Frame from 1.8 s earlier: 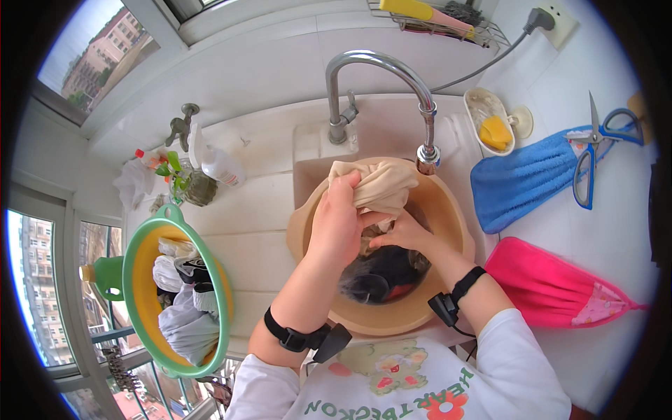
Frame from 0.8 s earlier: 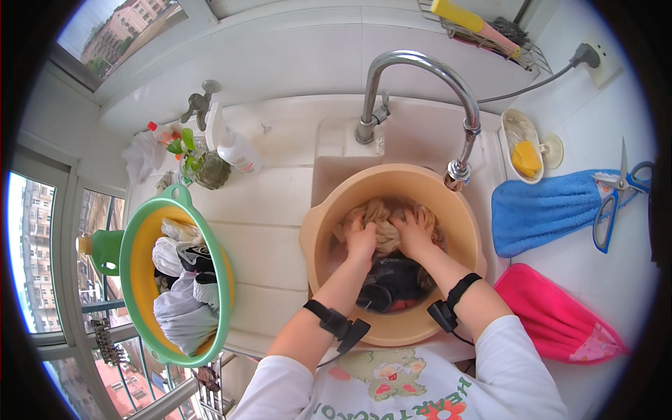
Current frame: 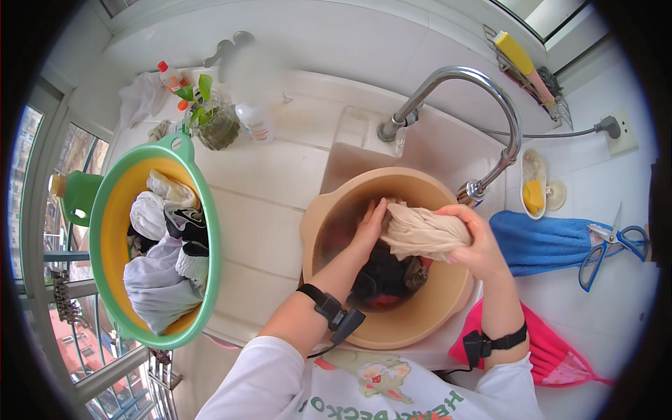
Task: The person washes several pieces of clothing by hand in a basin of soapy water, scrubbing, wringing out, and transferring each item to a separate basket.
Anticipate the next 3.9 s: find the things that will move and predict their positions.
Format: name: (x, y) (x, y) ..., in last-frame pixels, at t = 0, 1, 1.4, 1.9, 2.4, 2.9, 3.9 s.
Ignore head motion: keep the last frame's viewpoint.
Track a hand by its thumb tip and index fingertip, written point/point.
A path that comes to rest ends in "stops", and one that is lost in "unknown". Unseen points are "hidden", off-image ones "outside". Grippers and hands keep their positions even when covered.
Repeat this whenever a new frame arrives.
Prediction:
beige garment: (422, 231) (376, 221) (394, 225) (373, 228) (403, 233) (374, 231) (383, 224)
left hand: (381, 201)/(372, 202) (372, 205)/(394, 200) (381, 218)/(368, 215) (363, 254)/(366, 235) (371, 200)/(382, 214) (369, 207)/(395, 207) (358, 209)/(352, 210)
right hand: (453, 246)/(441, 212) (372, 237)/(384, 212) (409, 206)/(415, 202) (385, 242)/(394, 219) (423, 250)/(417, 224) (372, 266)/(379, 234) (401, 210)/(413, 208)

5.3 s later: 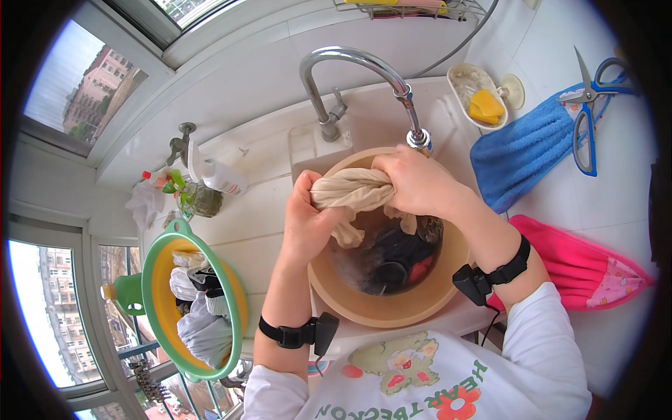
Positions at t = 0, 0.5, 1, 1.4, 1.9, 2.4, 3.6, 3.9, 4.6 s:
beige garment: (354, 193) (376, 213) (376, 214) (358, 188) (364, 200) (376, 215) (365, 195) (371, 195) (374, 219)
left hand: (347, 207)/(332, 187) (366, 235)/(362, 226) (370, 252)/(366, 242) (356, 206)/(352, 188) (358, 219)/(352, 203) (382, 244)/(371, 224) (301, 200)/(304, 181) (339, 211)/(368, 203) (342, 206)/(356, 190)
right hand: (392, 208)/(377, 177) (391, 222)/(387, 207) (392, 235)/(392, 228) (371, 190)/(364, 174) (381, 202)/(371, 188) (394, 226)/(384, 216) (389, 198)/(398, 173) (394, 189)/(395, 163) (409, 181)/(377, 195)

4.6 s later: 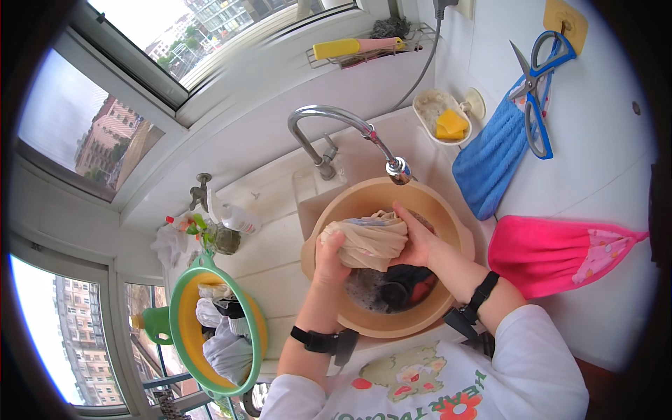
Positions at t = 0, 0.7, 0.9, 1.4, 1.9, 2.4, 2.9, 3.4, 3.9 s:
beige garment: (368, 240) (368, 245) (366, 252) (369, 275) (375, 270) (377, 285) (344, 239) (214, 333) (221, 324)
left hand: (338, 232)/(351, 219) (340, 228)/(372, 220) (348, 225)/(377, 228) (375, 229)/(379, 238) (386, 253)/(381, 254) (395, 260)/(386, 263) (306, 225)/(316, 222) (219, 362)/(199, 332) (260, 308)/(249, 284)
right hand: (396, 204)/(372, 221) (381, 239)/(367, 215) (376, 264)/(359, 249) (366, 297)/(365, 292) (369, 315)/(363, 308) (375, 318)/(370, 313) (358, 218)/(354, 205) (218, 321)/(200, 307) (300, 244)/(295, 237)

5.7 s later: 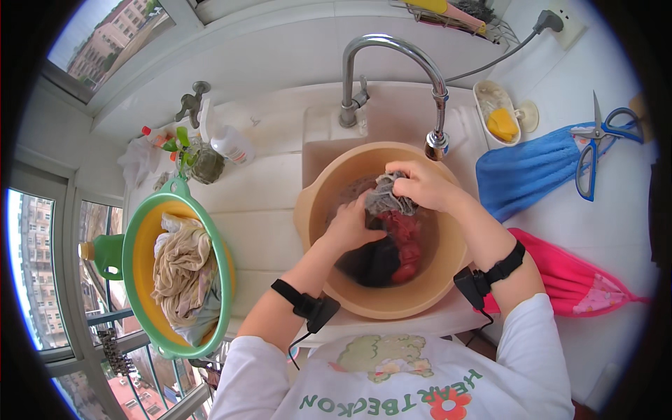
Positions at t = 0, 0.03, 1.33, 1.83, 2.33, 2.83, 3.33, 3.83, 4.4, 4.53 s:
gray garment: (386, 195) (389, 194) (383, 175) (384, 199) (399, 182) (365, 193) (360, 187) (375, 194) (378, 188) (372, 176)
left hand: (382, 234)/(377, 210) (389, 225)/(385, 198) (371, 179)/(368, 153) (367, 195)/(366, 184) (372, 171)/(379, 172) (347, 177)/(374, 173) (348, 179)/(367, 177) (359, 194)/(350, 189) (355, 184)/(368, 189) (345, 179)/(362, 177)
right hand: (397, 188)/(390, 190) (398, 185)/(390, 187) (388, 186)/(389, 161) (405, 211)/(402, 195) (395, 170)/(410, 173) (379, 201)/(373, 182) (367, 186)/(365, 171) (392, 202)/(392, 184) (387, 180)/(378, 175) (388, 160)/(378, 151)

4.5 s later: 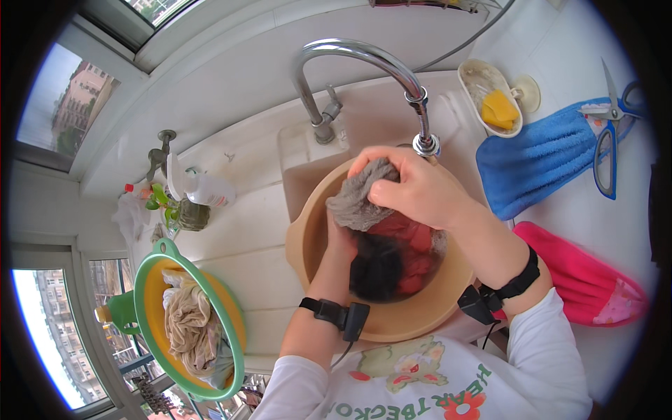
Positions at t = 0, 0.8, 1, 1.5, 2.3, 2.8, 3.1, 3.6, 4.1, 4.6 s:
gray garment: (360, 196) (348, 214) (352, 212) (363, 201) (374, 210) (377, 215) (388, 218) (380, 222) (373, 232) (383, 258)
left hand: (336, 198)/(355, 191) (339, 202)/(362, 192) (343, 202)/(361, 196) (350, 211)/(350, 213) (385, 225)/(374, 203) (368, 231)/(355, 194) (384, 231)/(385, 199) (392, 252)/(370, 188) (401, 258)/(394, 235) (401, 274)/(402, 265)
right hand: (367, 191)/(354, 182) (338, 230)/(343, 212) (346, 214)/(353, 204) (386, 199)/(389, 185) (367, 190)/(359, 193) (405, 207)/(394, 204) (396, 186)/(369, 192) (382, 198)/(366, 200) (380, 219)/(369, 219) (380, 223)/(374, 234)

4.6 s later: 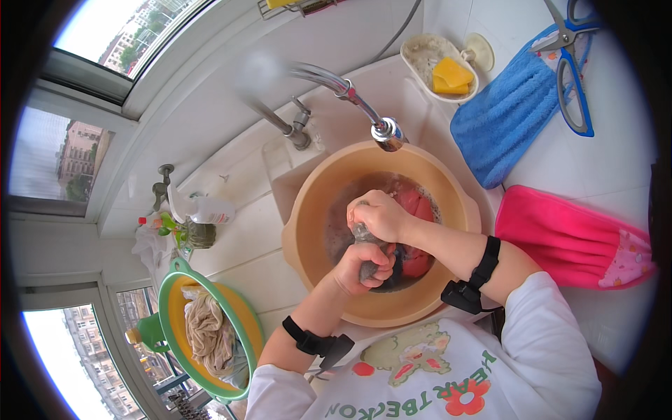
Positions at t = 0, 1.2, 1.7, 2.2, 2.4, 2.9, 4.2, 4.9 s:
gray garment: (366, 248) (224, 286) (212, 339) stops
dark navy garment: (388, 275) (388, 275) (388, 275) (388, 275) (382, 251) (362, 240) (338, 235) (327, 193)
left hand: (383, 260)/(385, 251) (233, 324)/(185, 303) (236, 364)/(211, 354) (362, 249)/(355, 230) (382, 248)/(372, 236) (353, 217)/(353, 216) (313, 230)/(332, 211) (331, 210)/(315, 179)
right hand: (355, 215)/(354, 226) (218, 271)/(207, 255) (238, 320)/(218, 306) (405, 209)/(393, 191) (414, 225)/(402, 201) (389, 236)/(357, 218) (365, 258)/(345, 235) (348, 183)/(329, 163)

